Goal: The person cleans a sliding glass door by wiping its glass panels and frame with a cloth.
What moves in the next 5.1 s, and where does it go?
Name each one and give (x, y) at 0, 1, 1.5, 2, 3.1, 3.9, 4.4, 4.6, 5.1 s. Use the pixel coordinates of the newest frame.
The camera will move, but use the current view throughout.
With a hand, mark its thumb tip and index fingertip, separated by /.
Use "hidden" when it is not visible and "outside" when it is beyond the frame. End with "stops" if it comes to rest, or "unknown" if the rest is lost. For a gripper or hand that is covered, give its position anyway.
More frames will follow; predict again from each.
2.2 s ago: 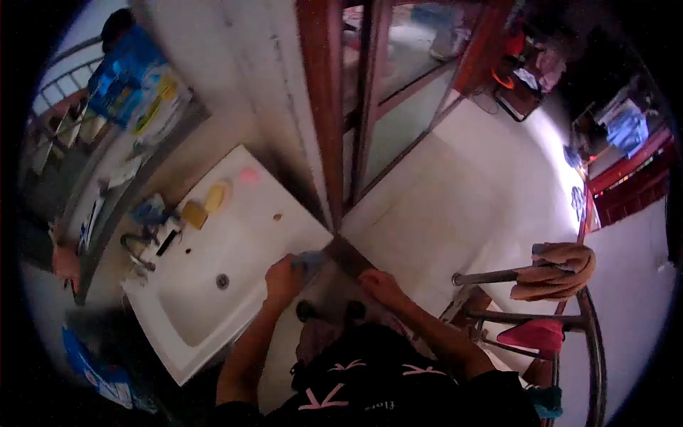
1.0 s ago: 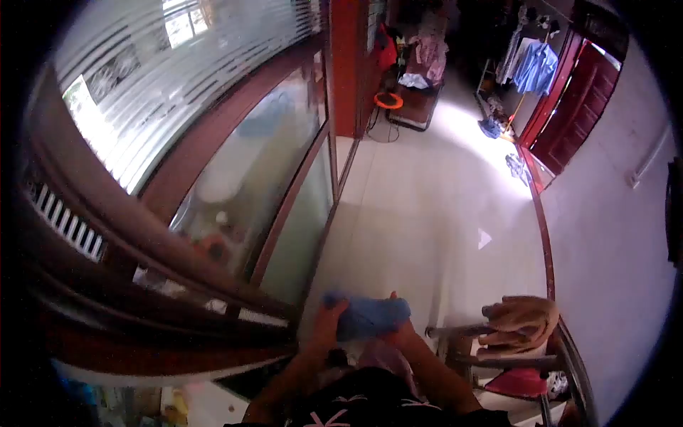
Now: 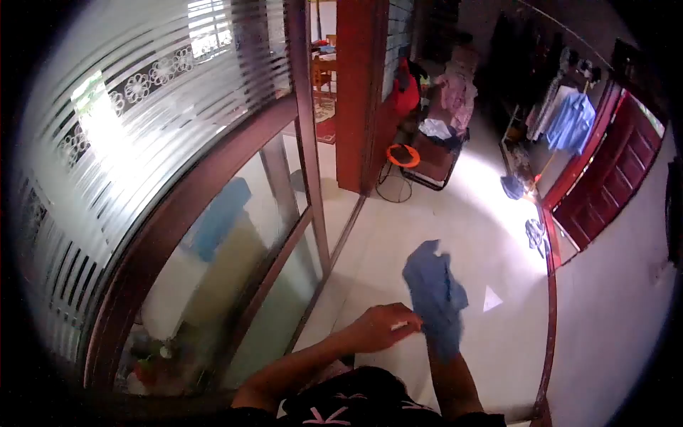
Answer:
blue cleaning cloth: (435, 296) (431, 166) (384, 129) (348, 102) (274, 101) (259, 75) (258, 81) (259, 85) (254, 82)
left hand: (414, 333)/(417, 321) (429, 176)/(422, 160) (369, 131)/(371, 134) (327, 105)/(318, 103) (256, 109)/(254, 106) (234, 82)/(238, 83) (260, 80)/(259, 79) stops
right hand: (443, 263)/(430, 253) (428, 148)/(423, 152) (371, 121)/(372, 118) (357, 91)/(353, 95) (292, 100)/(288, 94) (271, 61)/(268, 65) (260, 74)/(259, 76) (263, 87)/(265, 85) (254, 77)/(258, 75)

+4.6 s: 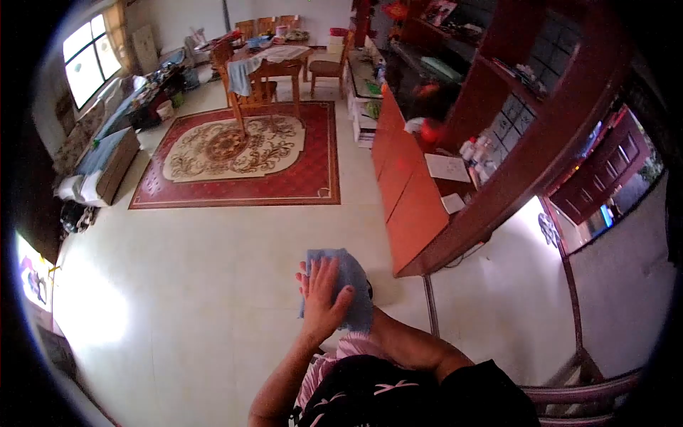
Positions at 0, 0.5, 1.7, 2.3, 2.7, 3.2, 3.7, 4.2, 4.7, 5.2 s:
blue cleaning cloth: (339, 288) (333, 300) (385, 278) (362, 281) (407, 321) (399, 347) (360, 350) (413, 421) (435, 404) (401, 342)
left hand: (344, 289)/(330, 261) (326, 284)/(332, 262) (401, 272)/(390, 241) (379, 282)/(377, 254) (378, 355)/(406, 338) (406, 320)/(420, 330) (369, 349)/(372, 349) outside/(424, 420) (417, 417)/(432, 406) (411, 336)/(417, 337)
right hand: (347, 284)/(331, 260) (326, 286)/(322, 264) (391, 260)/(381, 243) (376, 271)/(373, 250) (420, 318)/(416, 299) (407, 325)/(428, 324) (391, 361)/(392, 357) (421, 426)/(416, 416) (436, 412)/(438, 397) (396, 347)/(411, 333)

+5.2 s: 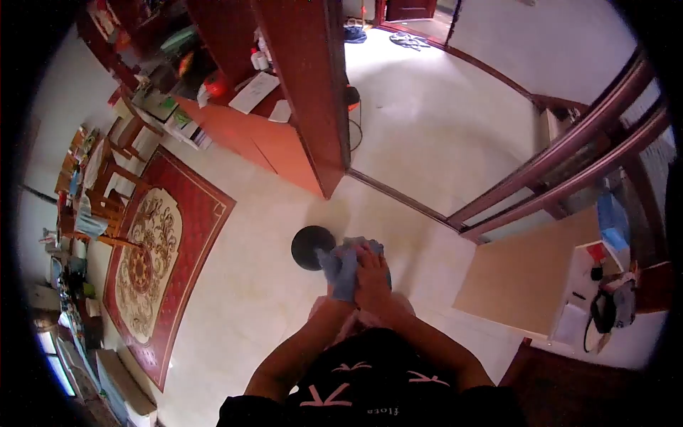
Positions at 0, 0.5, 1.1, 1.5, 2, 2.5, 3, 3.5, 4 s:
blue cleaning cloth: (348, 267) (344, 225) (435, 117) (483, 100) (537, 95) (577, 106) (594, 101) (612, 85) (615, 77)
left hand: (349, 254)/(357, 247) (345, 221)/(358, 210) (453, 120)/(446, 123) (498, 111)/(493, 109) (540, 98)/(542, 104) (588, 117)/(589, 123) (601, 108)/(606, 113) (633, 103)/(642, 102) (621, 83)/(625, 83)
right hand: (349, 275)/(347, 252) (366, 242)/(366, 235) (471, 168)/(470, 163) (495, 114)/(494, 113) (530, 90)/(542, 95) (573, 103)/(578, 107) (587, 101)/(594, 101) (614, 74)/(614, 76) (611, 57)/(614, 63)

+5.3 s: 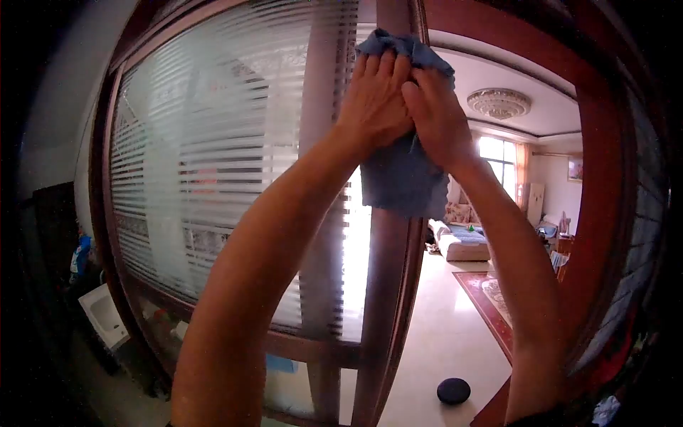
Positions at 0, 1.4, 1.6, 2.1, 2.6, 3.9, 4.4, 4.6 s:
blue cleaning cloth: (406, 126) (315, 139) (322, 123) (302, 99) (254, 114) (286, 110) (386, 50) (376, 53)
left hand: (413, 94)/(408, 68) (309, 123)/(297, 98) (319, 108)/(304, 75) (283, 74)/(276, 49) (229, 96)/(236, 71) (270, 68)/(268, 42) (360, 40)/(355, 14) (357, 18)/outside
right hand: (407, 95)/(408, 76) (304, 115)/(302, 90) (318, 95)/(315, 72) (296, 66)/(288, 47) (255, 94)/(243, 83) (289, 115)/(282, 90) (374, 39)/(380, 23) (357, 29)/(365, 16)

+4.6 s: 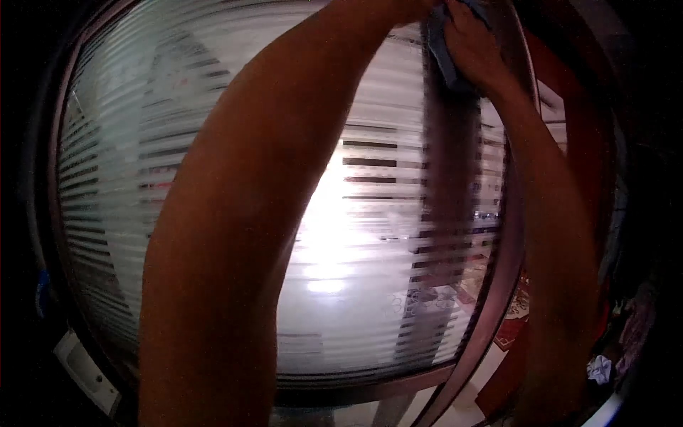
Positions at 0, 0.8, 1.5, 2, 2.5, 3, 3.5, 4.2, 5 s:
blue cleaning cloth: (454, 43) (148, 206) (168, 240) (283, 54) outside (147, 2) (88, 60) (74, 121) (86, 118)
left hand: outside (127, 212)/(109, 175) (161, 235)/(137, 192) (270, 17)/outside outside (121, 12)/outside (79, 70)/(86, 47) (76, 142)/(80, 114) (75, 135)/(80, 112)
right hand: (444, 8)/outside (154, 251)/(133, 207) (200, 293)/(164, 256) (286, 77)/(295, 33) (263, 4)/outside (122, 28)/(141, 4) unknown

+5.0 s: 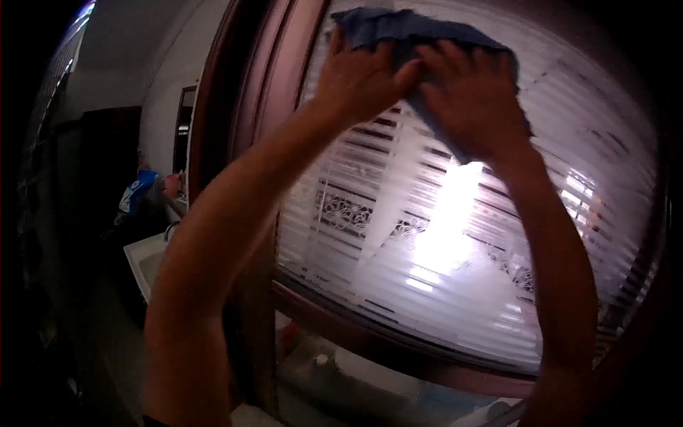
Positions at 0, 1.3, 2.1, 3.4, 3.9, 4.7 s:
blue cleaning cloth: (432, 66) (476, 230) (573, 309) (350, 280) (504, 347) (641, 321)
left hand: (413, 70)/(388, 46) (489, 238)/(474, 197) (576, 338)/(575, 318) (369, 293)/(355, 280) (513, 361)/(520, 336) unknown
right hand: (431, 87)/(428, 50) (466, 282)/(485, 247) (551, 337)/(575, 318) (368, 312)/(366, 300) (488, 377)/(496, 364) (623, 348)/(637, 331)

